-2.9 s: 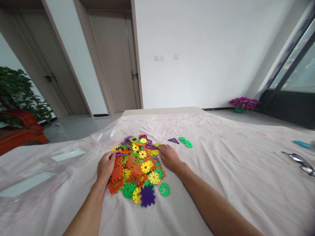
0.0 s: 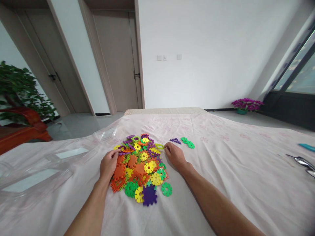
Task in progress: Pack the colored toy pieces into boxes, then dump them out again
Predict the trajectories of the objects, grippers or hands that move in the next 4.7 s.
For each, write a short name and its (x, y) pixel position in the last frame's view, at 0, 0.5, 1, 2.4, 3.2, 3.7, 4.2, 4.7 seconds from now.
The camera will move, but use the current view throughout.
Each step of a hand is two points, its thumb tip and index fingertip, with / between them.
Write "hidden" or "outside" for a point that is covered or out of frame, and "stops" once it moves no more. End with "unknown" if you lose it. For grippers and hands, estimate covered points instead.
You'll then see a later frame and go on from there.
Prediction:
pile of colored toy pieces: (140, 168) (140, 168) (140, 168) (143, 167) (144, 169) (148, 173) (152, 171) (153, 166)
purple triangular toy piece: (176, 140) (176, 140) (176, 140) (176, 140) (169, 141) hidden hidden hidden
small bunch of green toy discs: (188, 142) (188, 142) (188, 142) (188, 142) (180, 140) hidden hidden hidden
left hand: (117, 153)/(120, 151) (118, 153)/(120, 151) (117, 153)/(120, 150) (135, 140)/(135, 137) (130, 151)/(133, 147) (139, 148)/(139, 141) (149, 218)/(158, 177) (155, 149)/(159, 140)
right hand: (166, 149)/(165, 149) (168, 155)/(160, 154) (164, 154)/(158, 148) (165, 151)/(161, 146) (172, 145)/(172, 141) (158, 144)/(151, 141) (165, 144)/(161, 141) (168, 142)/(163, 142)

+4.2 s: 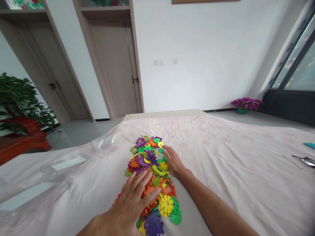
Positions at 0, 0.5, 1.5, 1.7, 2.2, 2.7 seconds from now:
pile of colored toy pieces: (152, 180) (153, 174) (140, 180) (133, 187) (129, 192) (124, 195)
left hand: (149, 235)/(157, 187) (153, 156)/(158, 146) (129, 172)/(132, 163) (111, 188)/(117, 172) (99, 197)/(98, 171) unknown
right hand: (164, 150)/(161, 147) (168, 148)/(162, 148) (157, 156)/(154, 152) (144, 159)/(142, 161) (156, 205)/(151, 164) (141, 203)/(142, 168)

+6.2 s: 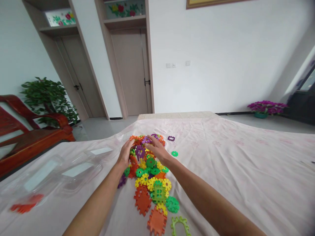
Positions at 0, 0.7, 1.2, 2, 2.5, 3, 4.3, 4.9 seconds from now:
pile of colored toy pieces: (149, 172) (147, 170) (148, 174) (150, 172) (153, 169) (152, 172) (162, 161) (161, 161)
left hand: (135, 141)/(138, 139) (141, 161)/(141, 158) (142, 147)/(144, 147) (148, 145)/(147, 141) (156, 144)/(153, 140) unknown
right hand: (145, 145)/(147, 136) (159, 182)/(158, 160) unknown

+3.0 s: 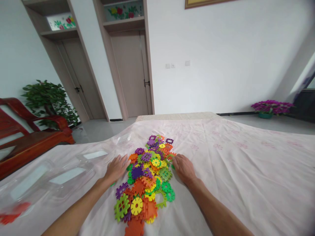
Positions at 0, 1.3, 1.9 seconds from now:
pile of colored toy pieces: (146, 178) (158, 166) (157, 166)
right hand: (173, 157)/(174, 165) (180, 153)/(175, 151) (175, 157)/(173, 151)

